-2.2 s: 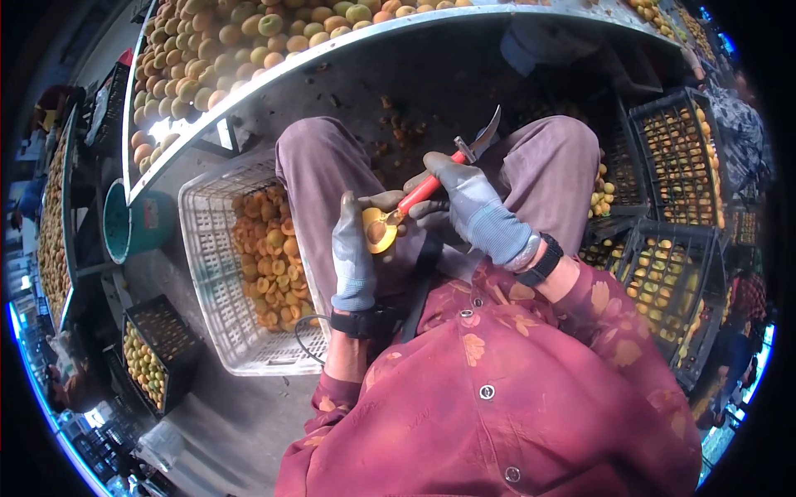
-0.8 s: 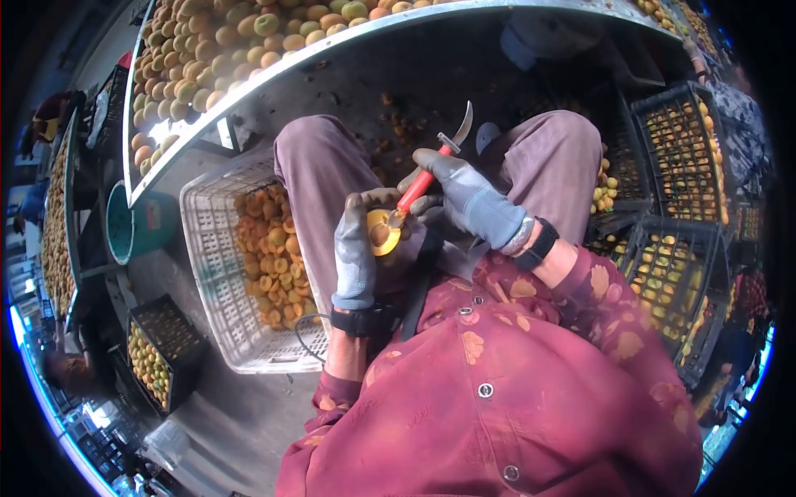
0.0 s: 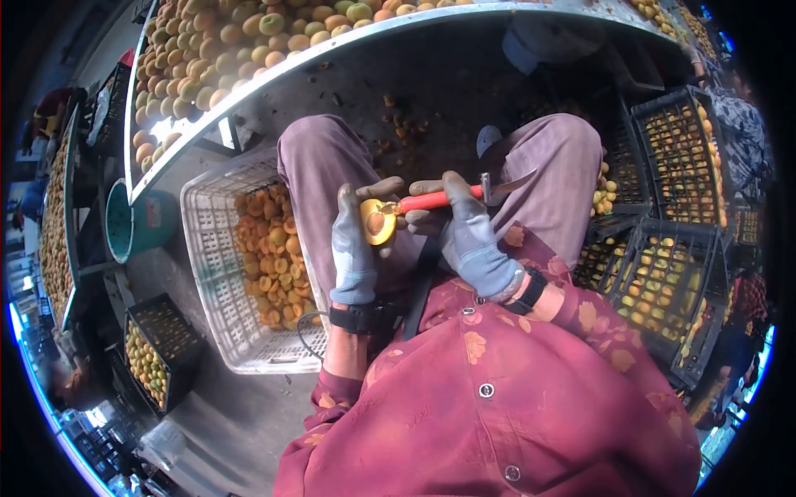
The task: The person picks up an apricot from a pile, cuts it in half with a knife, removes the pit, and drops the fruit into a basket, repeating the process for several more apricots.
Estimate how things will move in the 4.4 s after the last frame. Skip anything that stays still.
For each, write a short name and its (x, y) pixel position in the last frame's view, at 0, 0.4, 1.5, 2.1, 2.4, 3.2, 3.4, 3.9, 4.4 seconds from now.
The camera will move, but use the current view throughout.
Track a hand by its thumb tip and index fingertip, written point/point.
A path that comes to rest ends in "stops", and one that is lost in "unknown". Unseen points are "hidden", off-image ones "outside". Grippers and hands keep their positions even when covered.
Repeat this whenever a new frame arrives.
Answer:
red-handled curved knife: (460, 194) (456, 190) (439, 168) (390, 239) (392, 172) (585, 69) (585, 102) (590, 111) (562, 107)
apricot half: (377, 222) (377, 218) (395, 227) (384, 221) (381, 206) hidden hidden hidden hidden
left hand: (343, 186)/(393, 186) (343, 183)/(394, 186) (366, 185)/(403, 178) (344, 187)/(388, 176) (345, 168)/(385, 162) (248, 208)/(245, 194) (246, 63)/(248, 46) outside outside
right hand: (452, 171)/(420, 186) (451, 169)/(418, 183) (428, 152)/(413, 179) (401, 235)/(381, 203) (399, 199)/(397, 198) (579, 45)/(551, 51) (575, 92)/(558, 88) (572, 103)/(558, 91) (562, 108)/(540, 94)

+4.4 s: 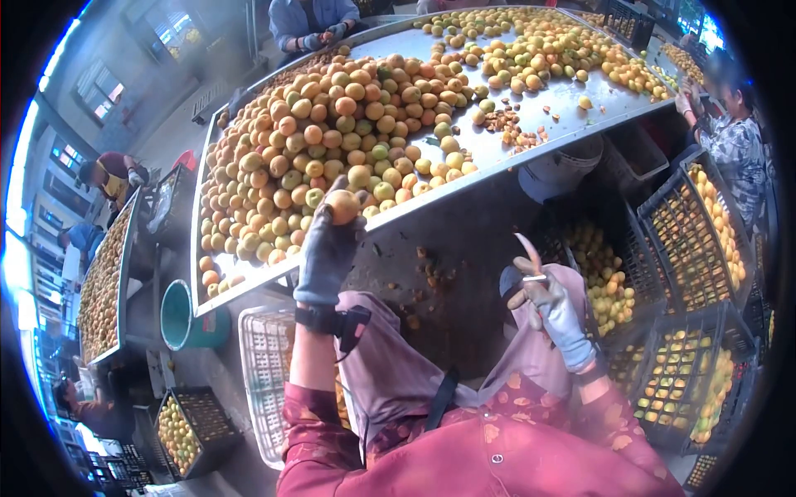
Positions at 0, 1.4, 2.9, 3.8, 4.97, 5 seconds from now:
red-handled curved knife: (536, 278) (429, 375) (450, 370) (442, 375) stops
orange apricot: (342, 206) (390, 346) (413, 350) stops
left hand: (332, 206)/(344, 182) (358, 347)/(405, 317) (407, 348)/(415, 326) (400, 344)/(432, 343) (410, 376)/(419, 376) (410, 375)/(420, 378)
right hand: (533, 283)/(520, 268) (421, 389)/(436, 385) (443, 384)/(456, 378) (437, 382)/(453, 377) (425, 383)/(413, 364) (425, 384)/(413, 366)

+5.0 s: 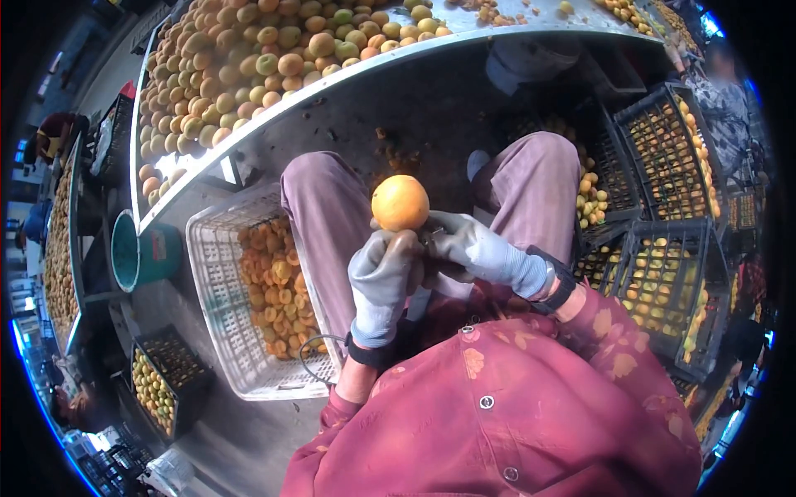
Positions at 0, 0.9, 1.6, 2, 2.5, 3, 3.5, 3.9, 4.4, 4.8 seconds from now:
red-handled curved knife: (432, 230) (402, 223) (287, 189) (342, 193) (387, 254) (417, 229) (413, 254) (408, 220) (405, 221) (403, 212)
orange apricot: (400, 204) (374, 257) (304, 278) (326, 273) (348, 269) (370, 266) (371, 269) (385, 272) stops
left hand: (397, 234)/(408, 239) (385, 255)/(368, 232) (317, 290)/(296, 248) (322, 278)/(329, 239) (312, 248)/(342, 242) (332, 237)/(370, 248) (336, 236)/(370, 246) (354, 241)/(382, 248) (360, 241)/(388, 241) (360, 237)/(387, 245)
right hand: (419, 243)/(398, 226) (393, 248)/(365, 211) (264, 207)/(260, 193) (308, 206)/(302, 199) (352, 273)/(339, 250) (382, 252)/(368, 239) (378, 269)/(371, 244) (386, 259)/(387, 242) (387, 263)/(383, 251) (374, 249)/(384, 246)

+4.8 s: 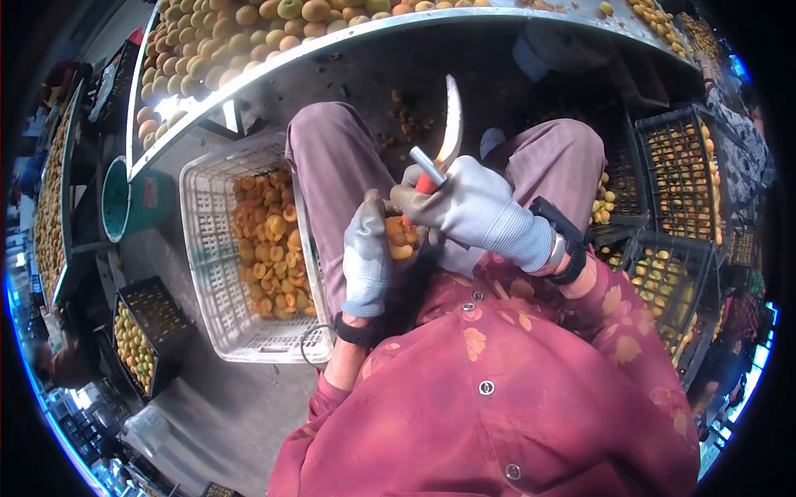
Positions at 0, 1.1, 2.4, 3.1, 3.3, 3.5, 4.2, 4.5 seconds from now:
red-handled curved knife: (430, 174) (454, 185) (398, 183) (419, 147) (469, 62) outside (595, 93) (576, 108)
orange apricot: (400, 237) (394, 236) (380, 209) (353, 170) (341, 154) hidden hidden hidden
left hand: (374, 197)/(401, 209) (365, 197)/(395, 210) (350, 182)/(373, 176) (410, 131)/(414, 140) (330, 138)/(341, 120) (240, 189)/(231, 179) (308, 3)/outside (322, 18)/outside
right hand: (394, 211)/(402, 209) (411, 214)/(408, 207) (400, 193)/(408, 173) (412, 163)/(410, 147) (461, 77)/(453, 67) outside (584, 89)/(561, 86) (566, 109)/(546, 106)

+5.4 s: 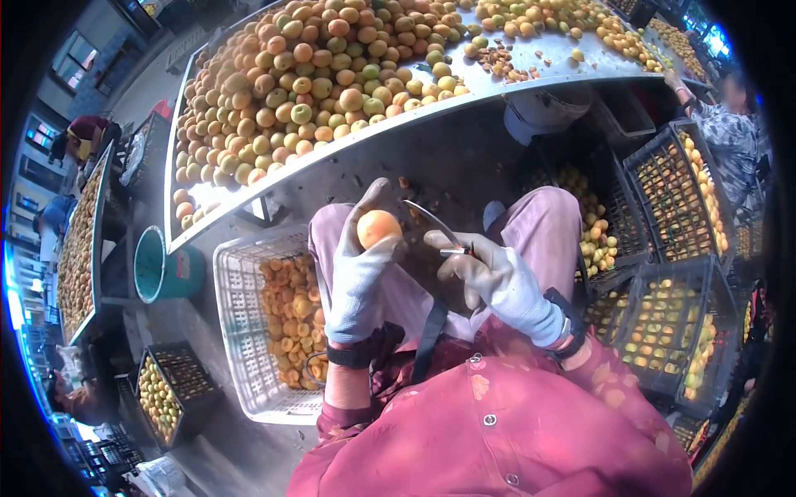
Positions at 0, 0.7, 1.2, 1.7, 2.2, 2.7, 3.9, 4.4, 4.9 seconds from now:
red-handled curved knife: (460, 247) (436, 268) (428, 270) (423, 281) (427, 281) (428, 278) (431, 286) (427, 264) (295, 271)
orange apricot: (378, 230) (384, 255) (386, 257) (393, 265) (399, 265) (407, 266) (402, 281) (412, 295) (278, 323)
left hand: (400, 240)/(381, 191) (403, 264)/(386, 228) (404, 268)/(385, 231) (388, 266)/(407, 248) (392, 259)/(405, 245) (395, 255)/(415, 255) (411, 285)/(407, 271) (427, 309)/(414, 273) (286, 325)/(265, 298)
right hand: (459, 260)/(439, 237) (429, 279)/(432, 273) (426, 283)/(439, 277) (420, 291)/(428, 283) (419, 293)/(436, 289) (422, 291)/(435, 284) (416, 302)/(397, 262) (409, 273)/(393, 258) (286, 286)/(275, 242)

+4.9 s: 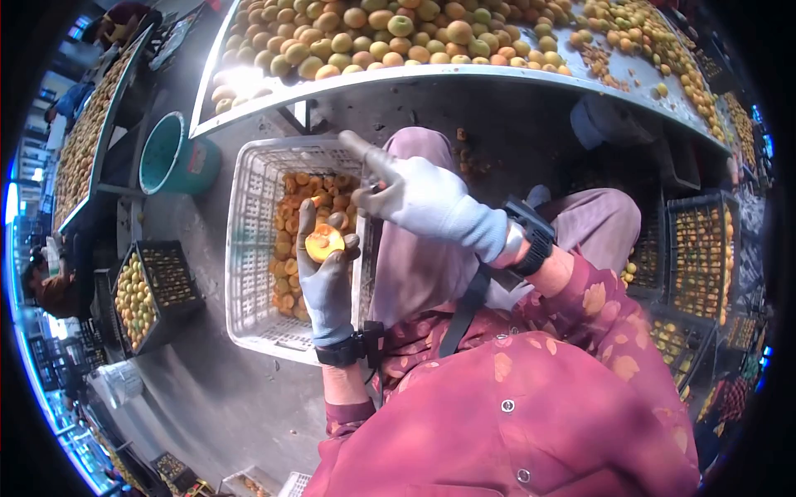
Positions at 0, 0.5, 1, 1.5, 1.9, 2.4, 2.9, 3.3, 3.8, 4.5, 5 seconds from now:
red-handled curved knife: (376, 184) (484, 170) (494, 230) (511, 233) (526, 237) (519, 227) (534, 232) (529, 248) (523, 228) (536, 226) (540, 256)
orange apricot: (325, 244) (384, 239) (416, 234) (443, 230) (441, 231) (454, 245) (441, 241) (445, 248) (449, 249) (454, 244) (455, 237)
left hand: (340, 248)/(312, 209) (365, 237)/(385, 200) (397, 220)/(414, 202) (422, 210)/(446, 192) (421, 208)/(449, 196) (437, 216)/(460, 207) (423, 206)/(454, 200) (431, 209)/(462, 204) (440, 213)/(470, 208) (437, 210)/(467, 222) (434, 209)/(469, 215)
right hand: (362, 199)/(357, 143) (458, 151)/(437, 146) (457, 233)/(456, 214) (479, 238)/(478, 216) (504, 227)/(494, 212) (493, 224)/(488, 225) (508, 226)/(498, 213) (500, 243)/(495, 231) (517, 212)/(493, 223) (538, 207)/(518, 213) (520, 243)/(510, 236)

